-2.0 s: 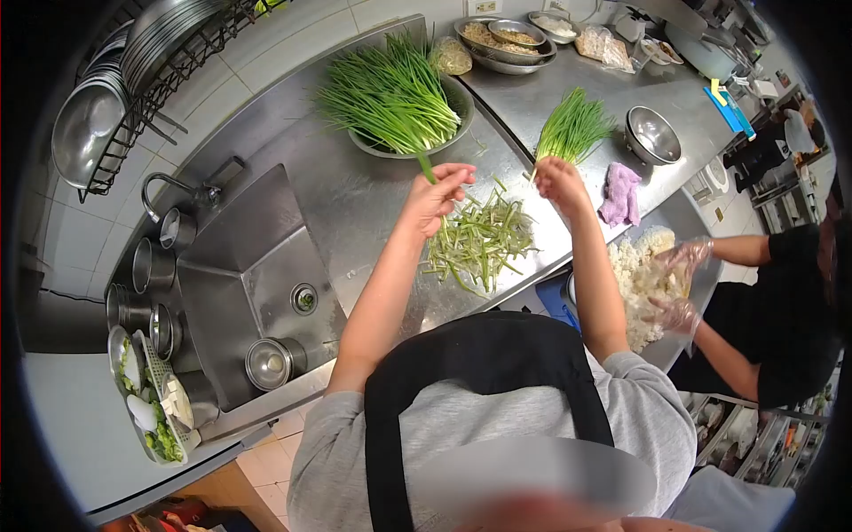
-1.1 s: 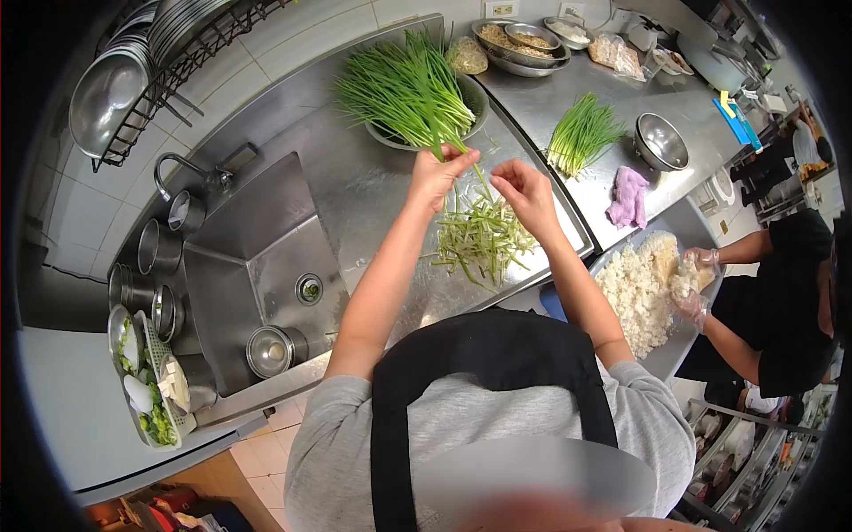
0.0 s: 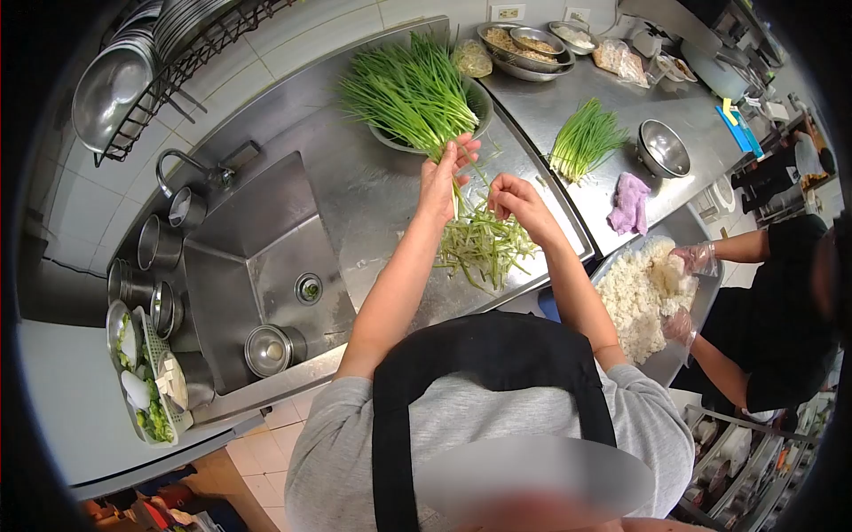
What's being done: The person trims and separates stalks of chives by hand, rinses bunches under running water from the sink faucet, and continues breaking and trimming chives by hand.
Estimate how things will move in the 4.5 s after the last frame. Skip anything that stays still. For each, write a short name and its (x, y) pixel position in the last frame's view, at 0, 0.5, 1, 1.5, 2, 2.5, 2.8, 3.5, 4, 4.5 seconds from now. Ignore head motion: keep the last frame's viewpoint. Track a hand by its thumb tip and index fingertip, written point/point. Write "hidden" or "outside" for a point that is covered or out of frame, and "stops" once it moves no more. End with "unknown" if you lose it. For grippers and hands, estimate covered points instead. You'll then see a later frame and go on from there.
bunch of green chives: (429, 138) (414, 145) (419, 143) (467, 129) (437, 134) (424, 130) (434, 130) stops
chive stalk: hidden hidden (577, 142) (552, 128) (473, 142) (467, 147) (473, 145) stops
left hand: (455, 141)/(467, 138) (440, 144)/(450, 149) (450, 151)/(467, 154) (508, 145)/(508, 142) (489, 153)/(479, 151) (472, 142)/(461, 139) (484, 152)/(473, 150) stops
right hand: (494, 194)/(495, 198) (517, 198)/(521, 195) (565, 142)/(569, 147) (553, 146)/(554, 146) (491, 185)/(489, 188) (491, 188)/(493, 186) (486, 170)/(488, 172) (490, 166)/(489, 173) (486, 169)/(484, 173) (492, 163)/(491, 167)

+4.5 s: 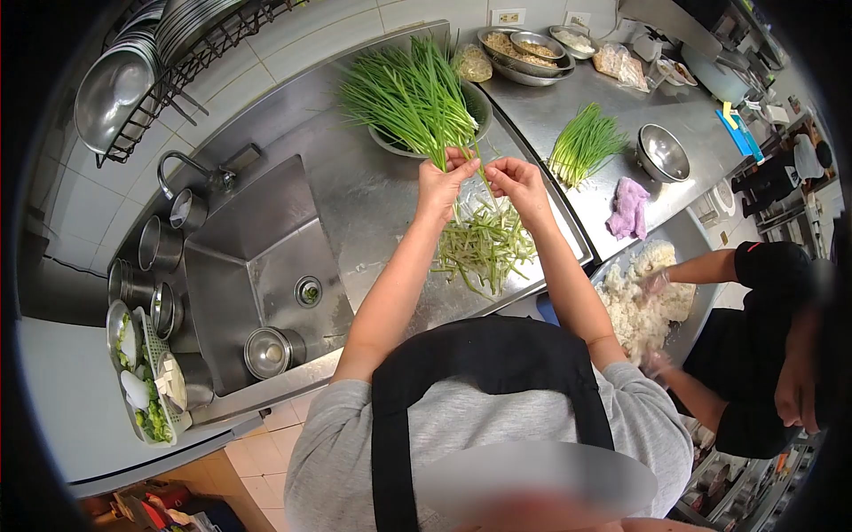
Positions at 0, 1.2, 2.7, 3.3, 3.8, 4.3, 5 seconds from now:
bunch of green chives: (431, 138) (431, 136) (459, 131) (438, 135) (400, 135) (435, 133) (442, 134)
chive stalk: (474, 149) (469, 151) (495, 135) (469, 150) (434, 144) (472, 143) (477, 148)
left hand: (479, 160)/(471, 153) (465, 143)/(472, 139) (500, 148)/(493, 145) (482, 150)/(475, 148) (430, 134)/(426, 134) (474, 147)/(472, 141) (485, 159)/(481, 149)
right hand: (490, 168)/(490, 173) (501, 193)/(498, 197) (510, 184)/(510, 182) (504, 164)/(504, 169) (532, 177)/(532, 183) (485, 181)/(487, 180) (492, 171)/(494, 176)

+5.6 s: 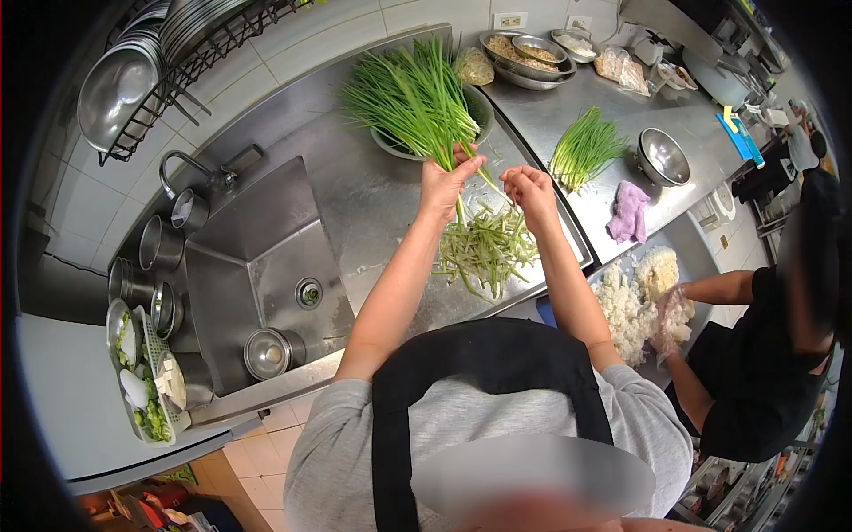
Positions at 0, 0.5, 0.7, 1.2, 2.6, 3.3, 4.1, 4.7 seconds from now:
bunch of green chives: (435, 138) (450, 137) (450, 135) (447, 135) (416, 134) (406, 156) (464, 136) (454, 133)
chive stalk: hidden hidden hidden hidden hidden (581, 150) (563, 119) (494, 133)
left hand: (482, 161)/(474, 149) (492, 165)/(485, 151) (492, 163)/(488, 150) (490, 159)/(485, 147) (462, 150)/(457, 142) (441, 162)/(443, 155) (507, 158)/(505, 153) (496, 157)/(487, 155)
right hand: (507, 179)/(500, 178) (492, 176)/(492, 180) (498, 167)/(494, 174) (492, 169)/(493, 169) (486, 189)/(487, 193) (564, 155)/(571, 157) (555, 157)/(554, 157) (501, 179)/(504, 181)

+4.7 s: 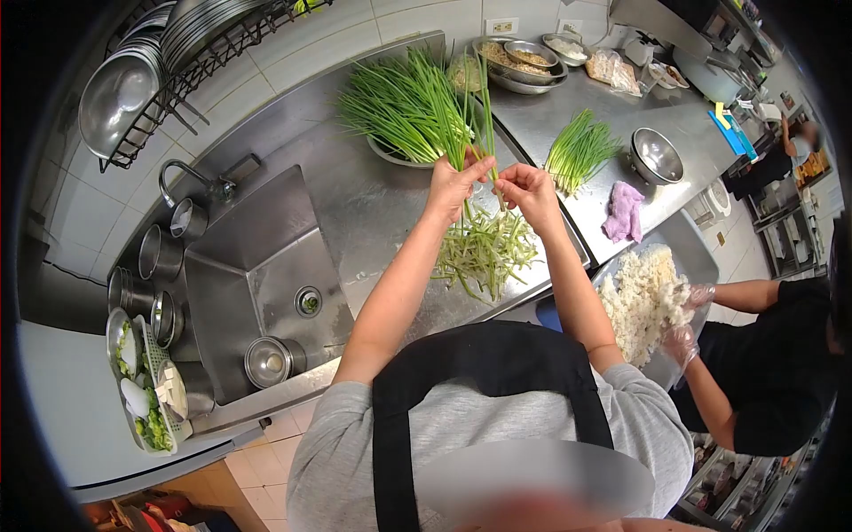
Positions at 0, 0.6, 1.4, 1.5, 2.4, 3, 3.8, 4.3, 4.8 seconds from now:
bunch of green chives: (450, 138) (393, 141) (424, 153) (421, 153) (461, 139) (432, 150) (443, 145) (406, 159) (431, 150)
chive stalk: (489, 137) (432, 154) hidden hidden hidden hidden hidden hidden hidden
chive stalk: hidden hidden hidden hidden (497, 133) (460, 170) (473, 162) (432, 173) (460, 167)
left hand: (492, 160)/(482, 159) (435, 146)/(430, 145) (455, 159)/(462, 163) (444, 157)/(456, 163) (497, 157)/(488, 153) (470, 169)/(468, 164) (482, 165)/(479, 158) (432, 161)/(436, 161) (463, 157)/(467, 154)
right hand: (497, 182)/(499, 184) (513, 196)/(516, 202) (493, 178)/(494, 184) (536, 151)/(538, 154) (510, 168)/(512, 167) (513, 169)/(514, 173) (492, 189)/(497, 186) (506, 177)/(507, 180) (502, 209)/(504, 209)

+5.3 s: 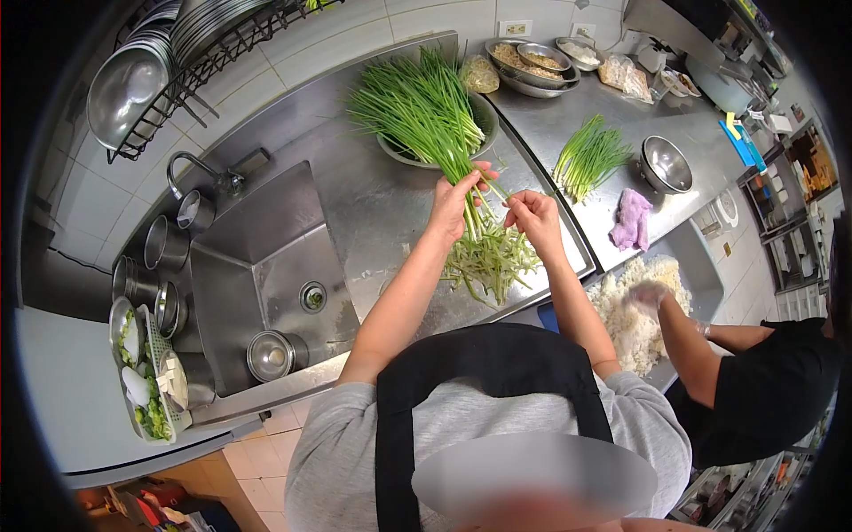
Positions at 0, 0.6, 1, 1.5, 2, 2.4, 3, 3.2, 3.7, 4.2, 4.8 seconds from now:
bunch of green chives: (447, 157) (393, 176) (416, 171) (433, 157) (491, 147) (476, 145) (423, 143) (405, 137) (458, 149) stops
chive stalk: hidden hidden (582, 150) (588, 147) (520, 148) (504, 144) (464, 163) (441, 153) hidden hidden hidden
left hand: (478, 170)/(485, 166) (424, 176)/(428, 183) (456, 181)/(458, 177) (476, 173)/(475, 172) (524, 173)/(522, 166) (512, 177)/(502, 165) (463, 155)/(458, 150) (442, 148)/(437, 142) (490, 163)/(488, 151) (489, 169)/(487, 162) (499, 174)/(492, 165)
right hand: (510, 199)/(505, 205) (505, 190)/(509, 183) (569, 169)/(568, 166) (577, 154)/(578, 157) (528, 195)/(527, 196) (512, 185)/(512, 190) (536, 191)/(536, 200) (539, 194)/(540, 203) (525, 202)/(523, 208) (509, 191)/(512, 179) (504, 183)/(507, 190)

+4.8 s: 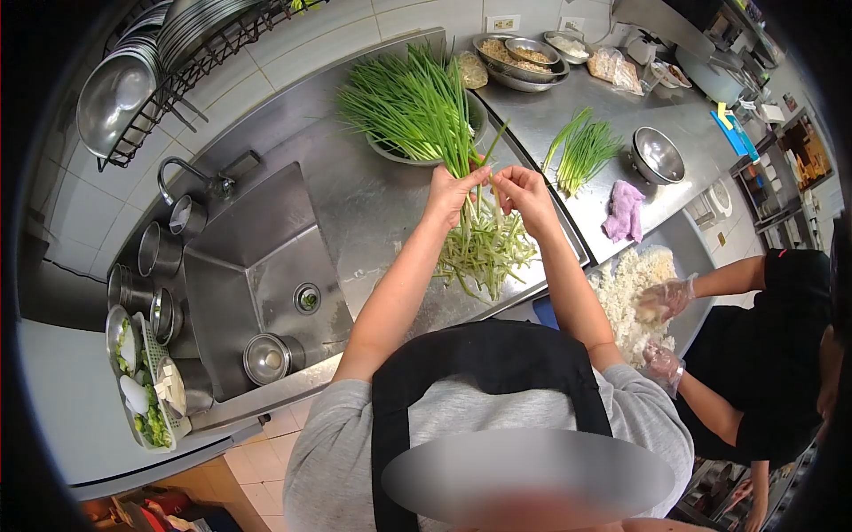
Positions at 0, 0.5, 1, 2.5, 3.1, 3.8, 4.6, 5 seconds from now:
bunch of green chives: (450, 146) (453, 151) (459, 157) (347, 188) (210, 272) (190, 235) (182, 250) (186, 260)
metal faucet handle: (224, 185) (224, 185) (224, 185) (224, 185) (224, 185) (205, 192) (192, 204) (192, 204)
left hand: (489, 169)/(481, 160) (489, 170)/(481, 161) (491, 171)/(484, 167) (385, 182)/(388, 179) (235, 251)/(239, 245) (206, 217)/(210, 214) (199, 228)/(199, 224) (198, 240)/(199, 237)
right hand: (494, 178)/(497, 184) (497, 182)/(498, 187) (497, 170)/(498, 174) (468, 194)/(467, 188) (280, 215)/(276, 221) (220, 189)/(220, 188) (239, 222)/(232, 235) (216, 216)/(216, 219)

